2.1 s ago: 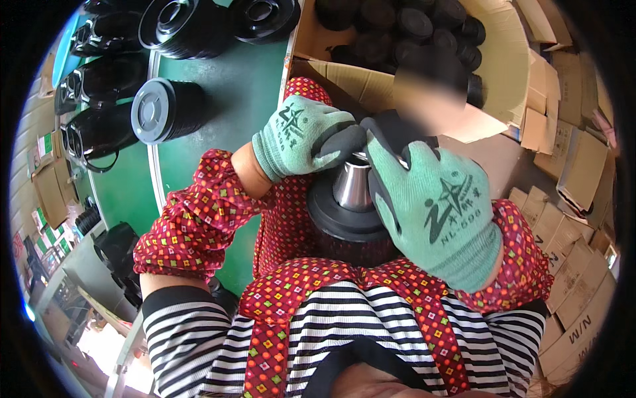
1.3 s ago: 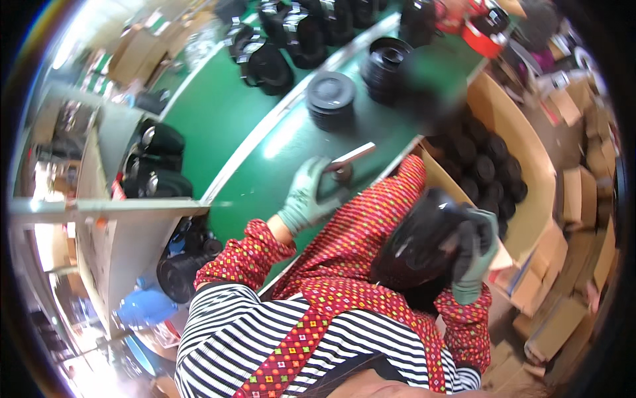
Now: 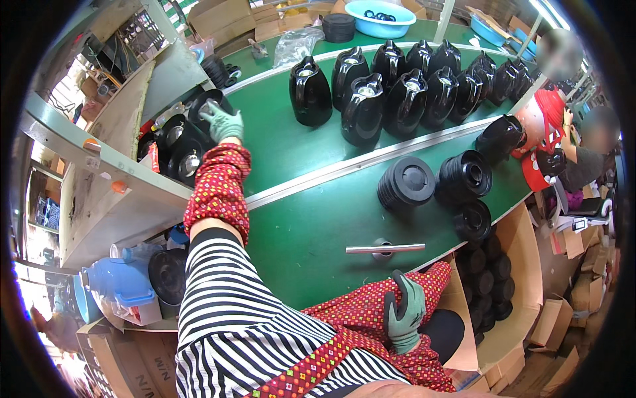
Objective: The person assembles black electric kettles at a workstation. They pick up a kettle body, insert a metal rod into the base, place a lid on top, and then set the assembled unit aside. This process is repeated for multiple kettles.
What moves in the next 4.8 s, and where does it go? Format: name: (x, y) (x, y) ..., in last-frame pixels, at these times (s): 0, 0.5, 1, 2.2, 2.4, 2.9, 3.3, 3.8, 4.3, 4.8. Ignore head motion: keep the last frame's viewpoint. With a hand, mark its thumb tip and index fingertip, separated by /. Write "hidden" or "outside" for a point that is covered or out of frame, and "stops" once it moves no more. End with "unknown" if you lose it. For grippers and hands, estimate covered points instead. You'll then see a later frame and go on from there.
glossy black kettle: (211, 112) (267, 132) (392, 269) (332, 251) (343, 259) (380, 301) (395, 307) (412, 318) (438, 338) (419, 341)
round black base cap: (412, 179) (412, 179) (412, 179) (409, 179) (414, 226) (442, 322) (456, 341) (470, 341) (476, 361) (460, 366)
left hand: (238, 111)/(205, 102) (270, 151)/(261, 142) (343, 270)/(361, 237) (332, 253)/(347, 239) (338, 261)/(354, 248) (367, 299)/(384, 284) (373, 311)/(390, 291) (387, 299)/(394, 267) unknown
right hand: (386, 296)/(397, 275) (386, 271)/(403, 241) (427, 283)/(413, 255) (397, 193)/(412, 157) (396, 244)/(423, 196) (416, 344)/(452, 286) (419, 362)/(469, 312) (466, 348)/(474, 305) (447, 374)/(489, 325) (440, 367)/(477, 337)

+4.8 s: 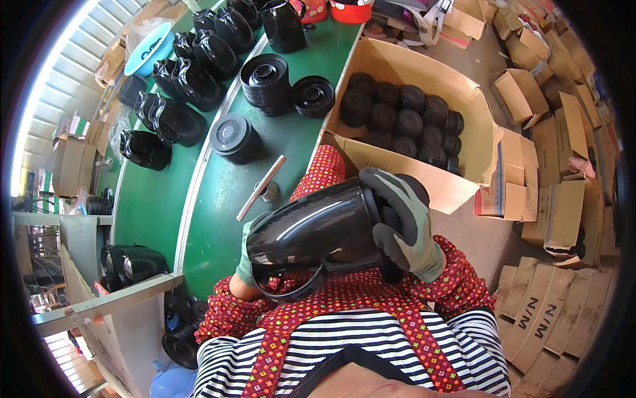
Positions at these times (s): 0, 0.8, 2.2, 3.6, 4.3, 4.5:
glossy black kettle: (313, 233) hidden (318, 228) (324, 215) (334, 210) (343, 206)
round black base cap: (380, 217) (373, 225) (384, 211) (402, 204) (398, 204) (388, 183)
right hand: (366, 235)/(370, 175) (376, 258)/(379, 182) (373, 248)/(373, 173) (409, 181)/(366, 154) (381, 175)/(361, 168) (391, 172)/(371, 159)

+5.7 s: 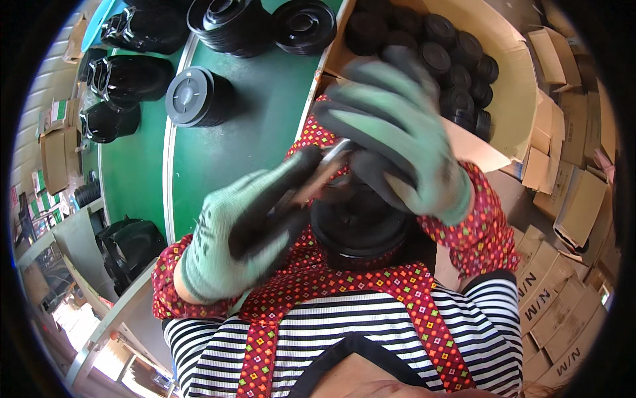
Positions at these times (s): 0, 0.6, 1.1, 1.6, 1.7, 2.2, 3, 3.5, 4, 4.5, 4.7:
metal T-handle wrench: (323, 174) hidden hidden (359, 208) (356, 216) (354, 204) (351, 186) (366, 183) (230, 150) (216, 197) (220, 209)
round black base cap: (360, 219) hidden hidden (343, 217) (365, 223) (357, 229) (346, 236) (349, 234) (371, 199) (368, 192) (366, 193)
left hand: (293, 220)/(307, 152) (434, 217)/(453, 174) (433, 269)/(465, 221) (403, 323)/(437, 290) (355, 340)/(377, 311) (437, 237)/(433, 146) (320, 220)/(344, 172) (344, 192)/(360, 164) (224, 158)/(220, 142) (244, 173)/(220, 145) (213, 168)/(166, 133)
right hand: (356, 161)/(341, 122) (331, 160)/(309, 159) (311, 193)/(291, 184) (346, 202)/(329, 181) (355, 215)/(343, 176) (357, 211)/(343, 164) (347, 222)/(367, 176) (348, 215)/(383, 179) (376, 256)/(382, 195) (400, 231)/(397, 180) (514, 186)/(522, 140)

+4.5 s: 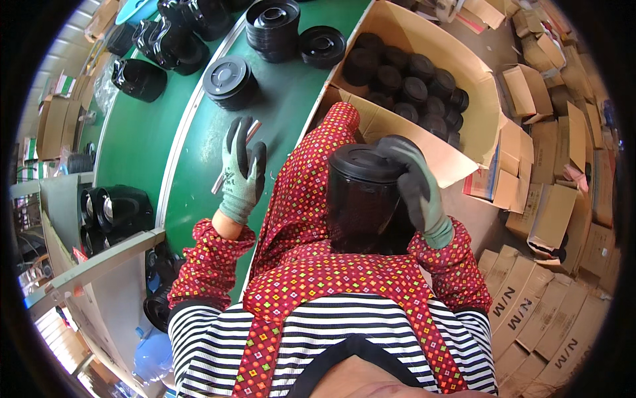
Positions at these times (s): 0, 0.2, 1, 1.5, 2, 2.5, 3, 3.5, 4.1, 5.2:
glossy black kettle: (363, 209) (360, 209) (353, 217) (354, 250) (359, 233) (367, 222) (363, 215) (371, 215) (401, 204) (351, 168)
round black base cap: (366, 163) (364, 164) (354, 174) (360, 208) (361, 190) (376, 179) (366, 177) (397, 183) (448, 187) (421, 156)
left hand: (260, 147)/(247, 119) (243, 129)/(219, 85) (331, 180)/(344, 160) (342, 211)/(352, 210) (294, 176)/(304, 99) (350, 155)/(368, 150) (285, 107)/(298, 89) (376, 118)/(374, 87) (337, 238)/(351, 186) (308, 169)/(303, 142)
right hand: (395, 182)/(389, 148) (477, 149)/(477, 118) (405, 140)/(368, 117) (399, 120)/(331, 147) (399, 138)/(345, 157) (398, 173)/(390, 153) (432, 172)/(446, 146) (392, 227)/(396, 146) (463, 189)/(438, 164) (442, 151)/(463, 112)

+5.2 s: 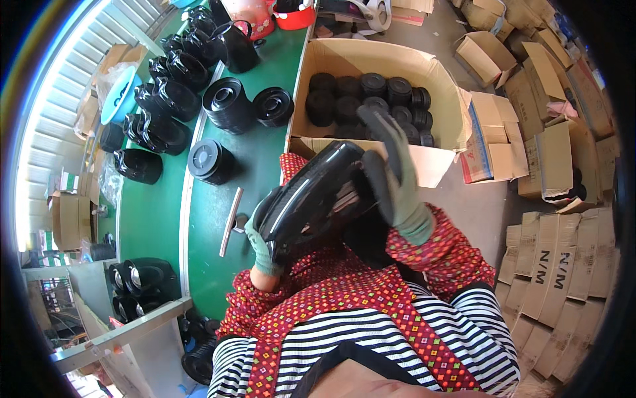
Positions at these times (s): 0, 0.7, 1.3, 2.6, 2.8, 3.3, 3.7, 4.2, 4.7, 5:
glossy black kettle: (316, 202) (313, 215) (348, 245) (327, 223) (350, 219) (349, 217) (344, 220) (338, 208) (361, 205) (355, 214)
round black base cap: (364, 169) (363, 178) (349, 209) (322, 185) (346, 160) (322, 110) (265, 155) stops
left hand: (285, 214)/(277, 193) (283, 221)/(275, 201) (306, 233)/(293, 180) (291, 260)/(263, 211) (304, 275)/(289, 231) (317, 260)/(314, 224) (318, 259)/(311, 223) (314, 257)/(308, 214) (293, 192)/(306, 173) (302, 214)/(303, 179)
right hand: (367, 157)/(374, 115) (348, 176)/(339, 153) (352, 234)/(320, 200) (331, 212)/(301, 175) (351, 170)/(331, 157) (318, 116)/(310, 93) (265, 169)/(254, 137) (379, 196)/(372, 168) (412, 188)/(390, 177) (408, 215)/(389, 197)

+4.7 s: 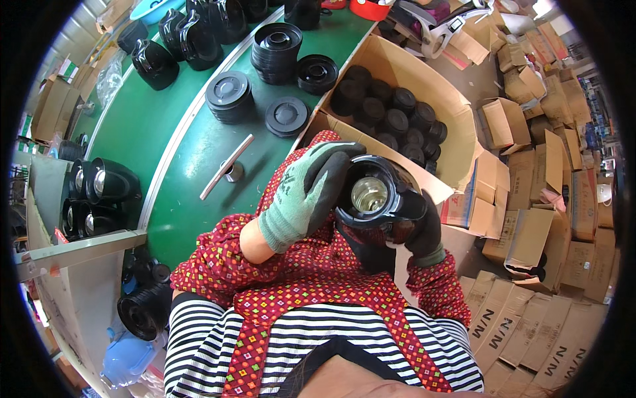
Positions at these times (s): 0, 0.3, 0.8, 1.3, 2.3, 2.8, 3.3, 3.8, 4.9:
glossy black kettle: (378, 201) (366, 207) (300, 195) (241, 179) (303, 160) (289, 179) (294, 198) (310, 184) (314, 186)
round black base cap: (317, 73) (317, 73) (317, 73) (320, 81) (355, 125) (391, 177) (361, 188) (380, 173) (385, 166)
left hand: (339, 161)/(352, 149) (332, 186)/(344, 153) (280, 208)/(283, 173) (243, 171)/(251, 157) (299, 191)/(305, 173) (293, 199)/(298, 179) (289, 216)/(292, 191) (271, 187)/(259, 153) (307, 205)/(314, 178)
right hand: (418, 205)/(401, 186) (405, 228)/(390, 204) (344, 190)/(339, 158) (330, 81)/(346, 82) (361, 179)/(341, 159) (405, 176)/(383, 149) (355, 224)/(358, 148) (387, 157)/(362, 131) (375, 188)/(378, 125)

